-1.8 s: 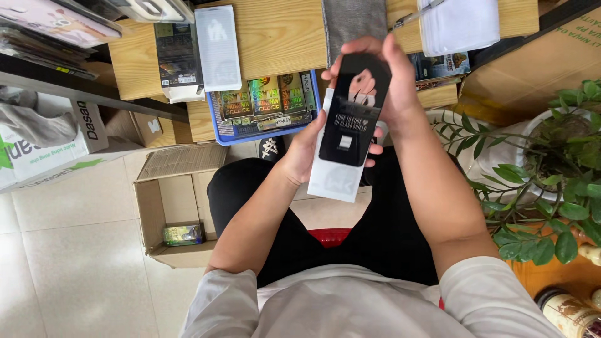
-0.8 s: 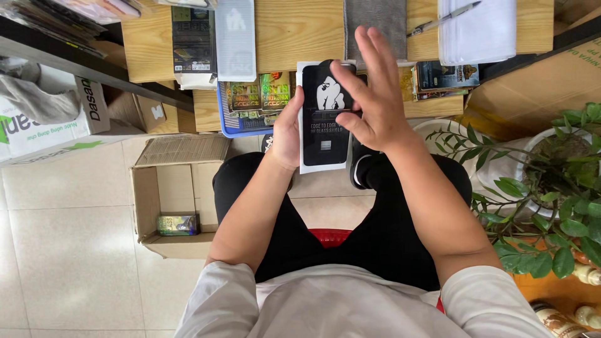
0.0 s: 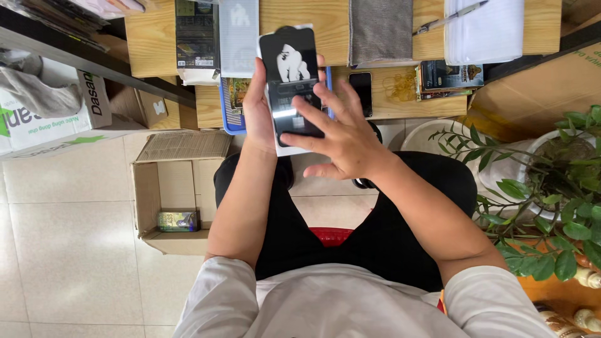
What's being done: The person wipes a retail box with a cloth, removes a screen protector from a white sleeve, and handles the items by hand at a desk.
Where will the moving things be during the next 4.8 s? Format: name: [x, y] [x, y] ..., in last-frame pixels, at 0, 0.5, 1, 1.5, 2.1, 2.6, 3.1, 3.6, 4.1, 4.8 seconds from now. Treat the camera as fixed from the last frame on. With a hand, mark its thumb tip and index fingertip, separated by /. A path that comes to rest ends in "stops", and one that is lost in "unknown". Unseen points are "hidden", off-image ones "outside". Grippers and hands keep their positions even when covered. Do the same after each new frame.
black glass screen protector: [294, 86] [338, 119] [298, 91] [328, 115] [336, 121] [325, 110] [321, 108] [295, 85] [269, 68] [281, 76]
white protector sleeve: [290, 95] [331, 125] [293, 100] [321, 121] [329, 125] [322, 117] [317, 109] [291, 88] [268, 74] [285, 87]
left hand: [257, 59]/[315, 55] [314, 92]/[357, 104] [263, 63]/[316, 61] [306, 83]/[341, 86] [315, 93]/[345, 79] [293, 84]/[345, 82] [290, 73]/[340, 79] [257, 58]/[309, 59] [226, 49]/[240, 15] [237, 52]/[255, 25]
right hand: [304, 174]/[282, 137] [366, 108]/[360, 51] [302, 181]/[279, 145] [327, 148]/[305, 105] [342, 125]/[347, 68] [356, 109]/[360, 52] [353, 125]/[346, 68] [344, 137]/[320, 96] [347, 144]/[312, 121] [320, 162]/[301, 122]

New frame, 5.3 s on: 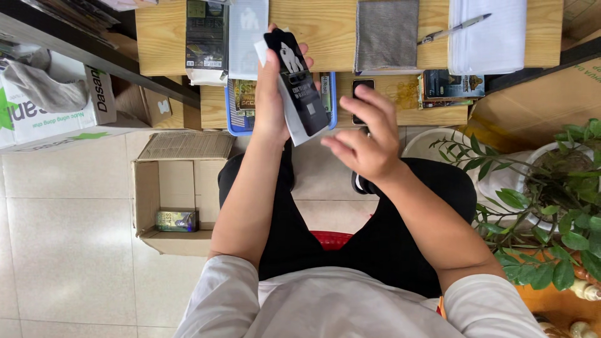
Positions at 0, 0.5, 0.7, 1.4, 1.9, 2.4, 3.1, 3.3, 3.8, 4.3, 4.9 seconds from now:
black glass screen protector: [299, 82] [310, 93] [319, 95] [362, 103] [377, 113] [385, 111] [380, 109] [381, 109] [381, 111] [375, 107] [340, 128]
white protector sleeve: [287, 97] [296, 90] [309, 97] [343, 96] [345, 101] [321, 105] [329, 110] [329, 109] [328, 111] [327, 108] [340, 100]
left hand: [270, 54]/[276, 28] [302, 66]/[291, 41] [322, 82]/[300, 47] [372, 140]/[337, 59] [365, 126]/[334, 58] [315, 85]/[339, 65] [319, 91]/[337, 81] [318, 91]/[336, 83] [317, 93]/[331, 81] [326, 93]/[336, 63] [353, 100]/[352, 68]
right hand: [323, 144]/[343, 138] [322, 161]/[309, 129] [335, 143]/[321, 108] [388, 104]/[364, 70] [405, 85]/[366, 60] [435, 71]/[377, 54] [426, 69]/[371, 55] [427, 70]/[374, 56] [427, 71]/[375, 59] [413, 66]/[373, 51] [364, 87]/[374, 53]

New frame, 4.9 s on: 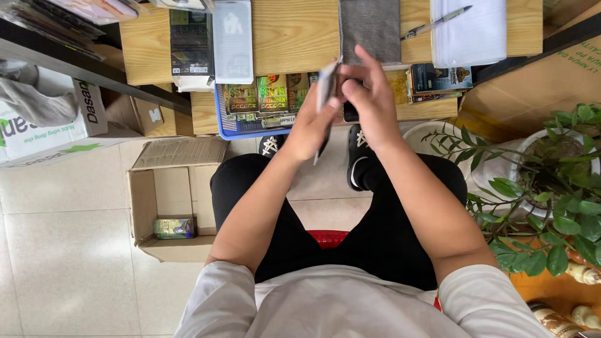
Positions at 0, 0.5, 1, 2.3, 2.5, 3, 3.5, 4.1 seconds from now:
black glass screen protector: [327, 127] [315, 114] [314, 115] [309, 105] [307, 104] [312, 111] [317, 117] [332, 124]
white protector sleeve: [325, 99] [311, 113] [310, 115] [306, 106] [305, 104] [309, 110] [313, 116] [327, 121]
left hand: [337, 98]/[335, 66] [280, 87]/[342, 82] [282, 79]/[335, 82] [275, 79]/[331, 73] [273, 77]/[332, 69] [279, 85]/[337, 81] [288, 91]/[346, 88] [309, 95]/[358, 94]
right hand: [347, 84]/[355, 50] [350, 75]/[341, 79] [342, 98]/[332, 95] [344, 74]/[356, 97] [348, 76]/[355, 95] [347, 79]/[350, 77] [383, 72]/[387, 97] [382, 63]/[387, 97]

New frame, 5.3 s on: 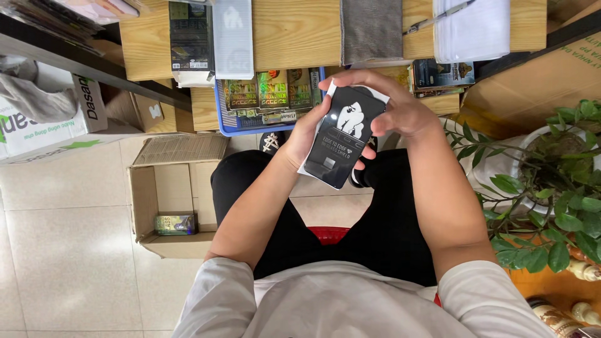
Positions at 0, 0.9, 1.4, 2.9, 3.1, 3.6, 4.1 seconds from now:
black glass screen protector: [344, 137] [434, 66] [424, 70] hidden hidden hidden hidden
white protector sleeve: [340, 132] [338, 120] [340, 130] [337, 119] [336, 117] [318, 90] [331, 71]
left hand: [327, 95]/[372, 123] [345, 112]/[344, 117] [351, 125]/[343, 131] [325, 87]/[338, 99] [326, 86]/[338, 97] [305, 72]/[300, 67] [322, 77]/[300, 65]
right hand: [374, 119]/[340, 85] [508, 41]/[434, 15] [493, 40]/[420, 27] [345, 90]/[341, 81] [344, 89]/[342, 79] [331, 108]/[329, 89] [339, 75]/[360, 58]

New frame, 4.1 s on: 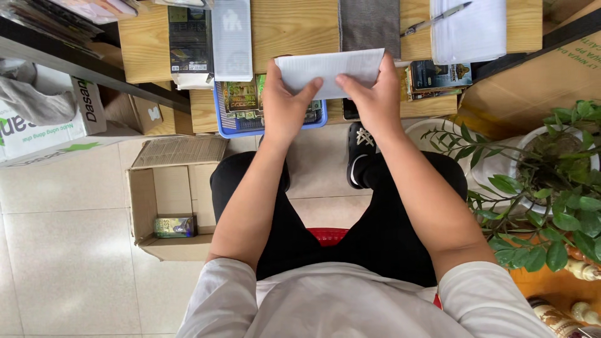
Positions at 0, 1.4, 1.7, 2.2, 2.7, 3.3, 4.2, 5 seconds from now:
white protector sleeve: [330, 74] [315, 63] [326, 72] [331, 74] [332, 67] [328, 58] [309, 21] [316, 24]
left hand: [320, 80]/[298, 69] [290, 65]/[280, 54] [277, 60]/[297, 67] [323, 81]/[291, 84] [305, 69]/[289, 69] [295, 65]/[275, 52] [192, 66]/[218, 71] [231, 66]/[234, 83]
right hand: [337, 78]/[358, 61] [333, 92]/[376, 25] [348, 68]/[353, 65] [331, 80]/[363, 72] [347, 69]/[360, 65] [358, 59]/[359, 60] [313, 71]/[312, 48] [316, 82]/[315, 61]

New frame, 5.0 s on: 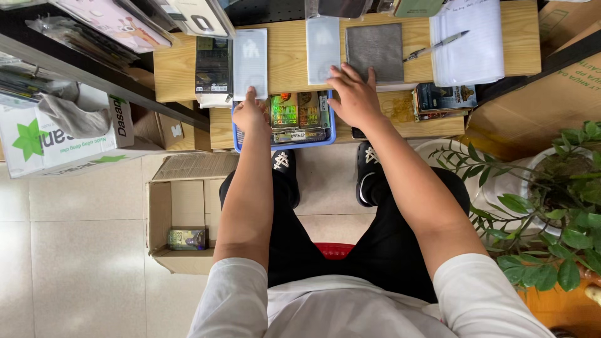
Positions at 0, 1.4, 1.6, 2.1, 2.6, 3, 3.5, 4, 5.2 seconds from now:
white protector sleeve: [250, 64] [321, 105] [311, 113] [314, 118] [310, 120] [352, 150] [357, 160] [361, 173] [338, 145]
black glass screen protector: hidden hidden hidden [311, 73] [305, 68] [367, 106] [382, 106] [401, 103] [341, 135]
left hand: [250, 87]/[252, 102] [282, 91]/[314, 81] [276, 82]/[333, 79] [279, 97]/[340, 100] [282, 93]/[331, 95] [360, 138]/[369, 123] [355, 143]/[381, 136] [358, 160]/[390, 150] [319, 111]/[362, 108]
right hand: [327, 101]/[326, 82] [331, 130]/[328, 125] [323, 135]/[319, 139] [321, 142]/[319, 150] [343, 127]/[341, 124] [376, 97]/[371, 98] [394, 84]/[383, 81] [439, 54]/[403, 57] [381, 100]/[359, 72]

